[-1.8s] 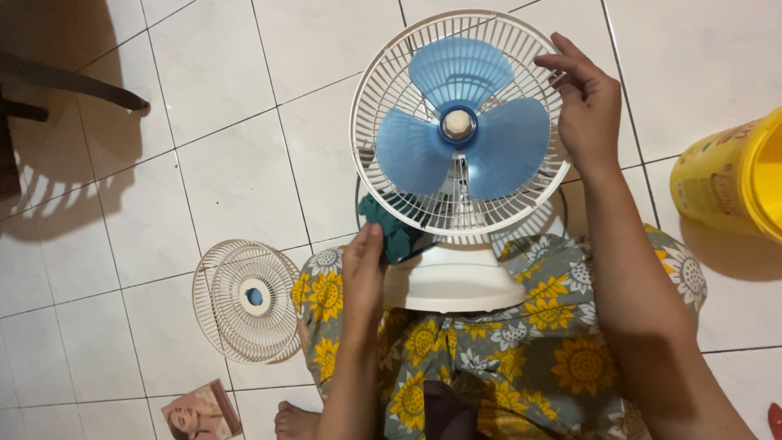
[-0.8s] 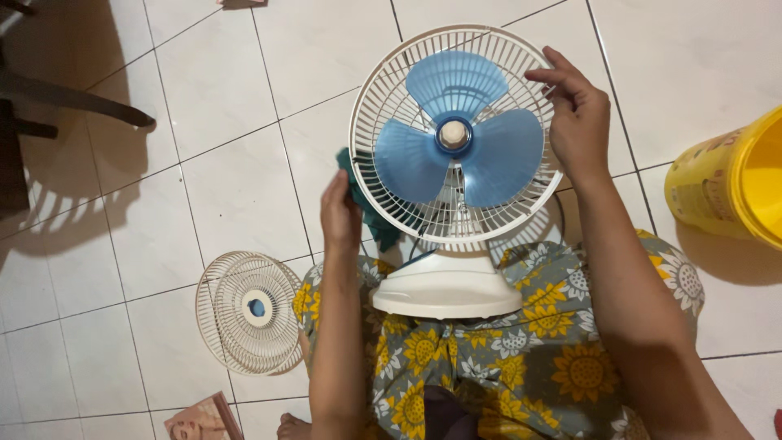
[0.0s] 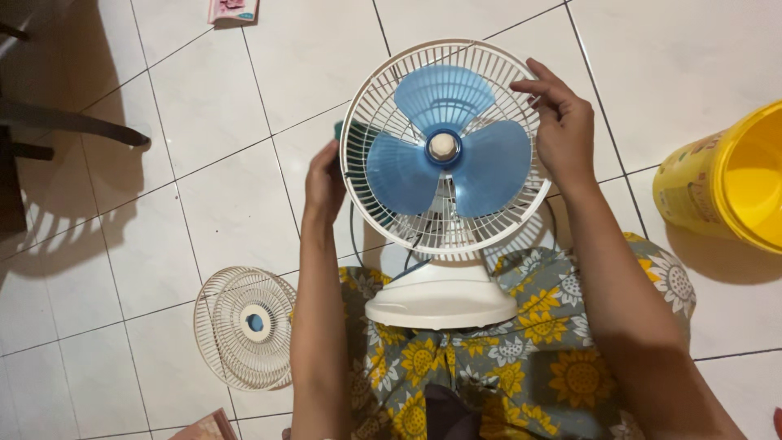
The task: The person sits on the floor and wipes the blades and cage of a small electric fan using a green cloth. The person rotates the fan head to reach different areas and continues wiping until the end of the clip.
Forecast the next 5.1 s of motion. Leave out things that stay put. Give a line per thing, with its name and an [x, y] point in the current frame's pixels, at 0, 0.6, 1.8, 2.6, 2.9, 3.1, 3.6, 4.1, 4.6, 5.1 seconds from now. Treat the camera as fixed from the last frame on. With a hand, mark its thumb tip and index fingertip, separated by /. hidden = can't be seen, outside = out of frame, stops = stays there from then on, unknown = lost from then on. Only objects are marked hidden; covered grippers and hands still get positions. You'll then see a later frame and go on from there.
white table fan with blue blades: [444, 175] [441, 174] [439, 176] [447, 198] [447, 198] [447, 198] [447, 198] [447, 198] [457, 181] [456, 169]
green cloth: [352, 147] [354, 100] [358, 35] [379, 312] outside outside [615, 339] [701, 199] [542, 46] [543, 72]
left hand: [333, 139]/[353, 132] [338, 101]/[354, 109] [328, 10]/[340, 13] [346, 322]/[319, 289] outside/[330, 362] outside [596, 376]/[604, 326] [394, 196]/[350, 166] [361, 159]/[368, 145] [364, 149]/[372, 135]
right hand: [540, 105]/[515, 86] [540, 102]/[512, 83] [534, 100]/[512, 83] [425, 314]/[443, 299] outside outside [671, 337]/[705, 280] outside [585, 63]/[557, 73] [577, 57]/[554, 63]

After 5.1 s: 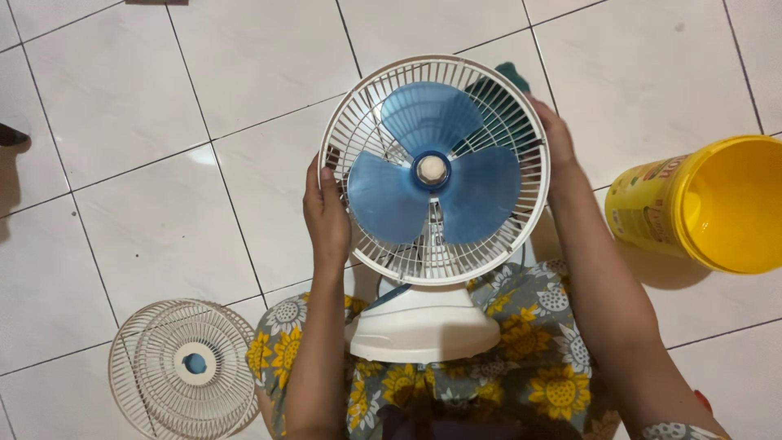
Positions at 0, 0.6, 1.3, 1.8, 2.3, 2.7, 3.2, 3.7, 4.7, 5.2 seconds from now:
green cloth: [501, 98] [524, 85] [493, 111] [496, 107] [492, 98] [554, 82] [483, 76] [436, 72] [519, 114] [519, 302]
left hand: [324, 167]/[329, 148] [330, 164]/[337, 148] [330, 165]/[338, 148] [331, 167]/[337, 150] [328, 167]/[336, 150] [336, 165]/[342, 153] [332, 167]/[340, 145] [327, 165]/[333, 144] [328, 169]/[335, 151] [353, 202]/[338, 181]
right hand: [533, 89]/[510, 90] [556, 87]/[528, 87] [542, 93]/[521, 100] [531, 96]/[514, 98] [537, 94]/[519, 94] [593, 66]/[565, 61] [503, 80]/[496, 59] [456, 72]/[445, 53] [541, 128]/[550, 108] [545, 283]/[553, 263]

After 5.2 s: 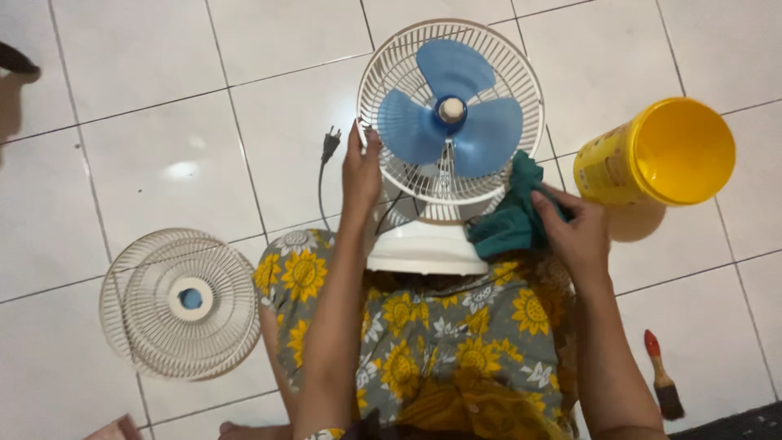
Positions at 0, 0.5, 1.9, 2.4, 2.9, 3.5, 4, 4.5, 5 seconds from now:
green cloth: [513, 218] [465, 181] [439, 218] [442, 216] [466, 217] [464, 227] [533, 224] [526, 153] [608, 111]
left hand: [374, 130]/[357, 118] [392, 153]/[387, 142] [390, 234]/[329, 206] [397, 235]/[334, 203] [420, 225]/[357, 195] [450, 148]/[405, 148] [473, 203]/[465, 182] [449, 159]/[426, 128] [439, 162]/[434, 149]
right hand: [537, 195]/[542, 183] [467, 183]/[464, 166] [380, 247]/[381, 248] [393, 254]/[382, 248] [435, 224]/[416, 205] [427, 239]/[411, 219] [572, 181]/[555, 196] [460, 180]/[457, 159] [674, 57]/[648, 42]

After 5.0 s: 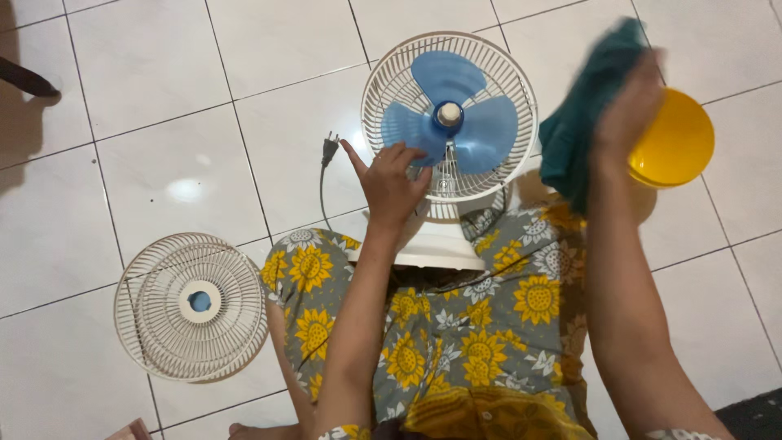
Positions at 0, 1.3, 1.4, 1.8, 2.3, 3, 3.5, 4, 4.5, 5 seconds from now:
white table fan with blue blades: [445, 139] [450, 141] stops
green cloth: [584, 112] [424, 144] [437, 155] [491, 34] [458, 51] [514, 137] [519, 133] [503, 126] [485, 130] [479, 129]
left hand: [429, 169]/[423, 157] [433, 166]/[378, 115] [449, 181]/[401, 116] [459, 186]/[426, 140] stops
right hand: [637, 58]/[614, 47] [424, 164]/[431, 169] [447, 156]/[449, 159] [481, 50]/[473, 48] [476, 61]/[460, 45] [479, 159]/[477, 150] [482, 116]/[489, 112] [496, 113]/[501, 105] [462, 103]/[472, 95] [451, 101]/[463, 92]

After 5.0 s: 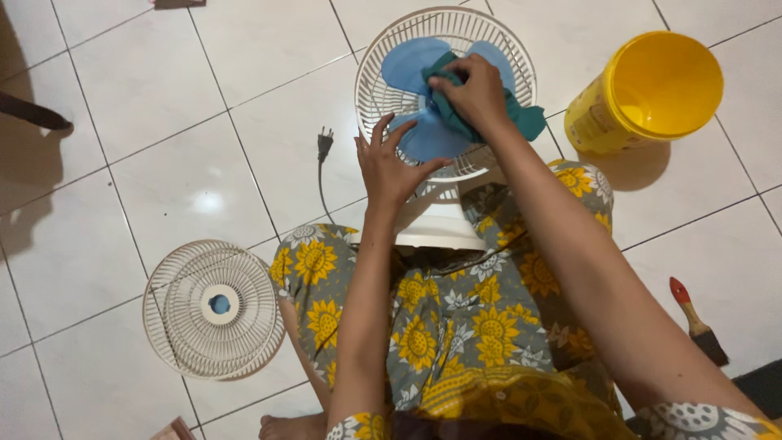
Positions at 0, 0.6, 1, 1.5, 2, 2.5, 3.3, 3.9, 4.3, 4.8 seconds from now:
green cloth: [464, 108] [458, 101] [496, 109] [468, 109] [478, 110] [470, 94] [466, 98] [461, 97] [468, 120] [475, 110]
left hand: [451, 166]/[415, 126] [450, 167]/[407, 118] [449, 167]/[406, 118] [451, 166]/[407, 115] [448, 166]/[395, 110] [447, 167]/[390, 105] stops
right hand: [432, 83]/[445, 72] [438, 104]/[437, 80] [435, 82]/[448, 67] [439, 102]/[455, 76] [437, 102]/[456, 96] [448, 76]/[464, 63] [469, 115]/[468, 103] [448, 77]/[456, 73] [457, 112]/[462, 112] [427, 120]/[420, 106]

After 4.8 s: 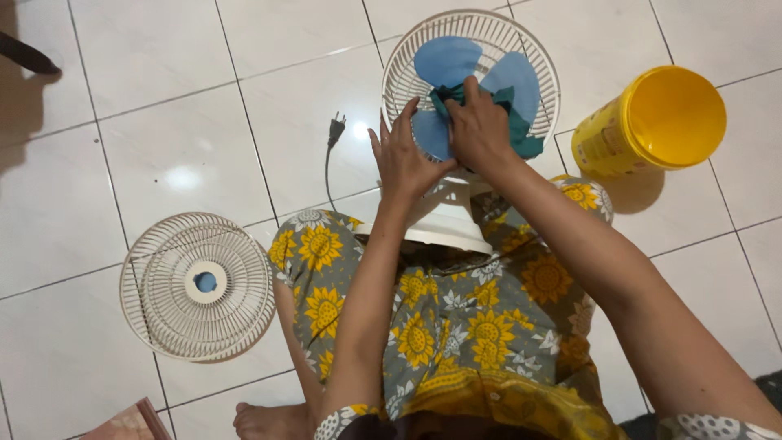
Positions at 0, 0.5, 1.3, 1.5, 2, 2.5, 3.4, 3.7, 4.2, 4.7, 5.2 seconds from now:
green cloth: [501, 117] [501, 136] [484, 124] [475, 106] [490, 140] [490, 155] [494, 151] [546, 129] [554, 133] [502, 119] [517, 153]
left hand: [459, 167]/[414, 101] [468, 168]/[414, 99] [470, 170]/[416, 102] [469, 166]/[415, 101] [467, 170]/[415, 100] [466, 168]/[414, 104] [470, 167]/[414, 101] [483, 164]/[434, 115] [407, 136]/[415, 98] [479, 158]/[474, 152] [481, 158]/[476, 152]
right hand: [452, 120]/[447, 105] [503, 109]/[508, 107] [465, 97]/[460, 80] [468, 78]/[471, 74] [487, 114]/[492, 113] [475, 111]/[465, 125] [476, 106]/[472, 120] [548, 80]/[557, 103] [563, 93]/[574, 97] [496, 91]/[509, 92] [474, 110]/[468, 124]

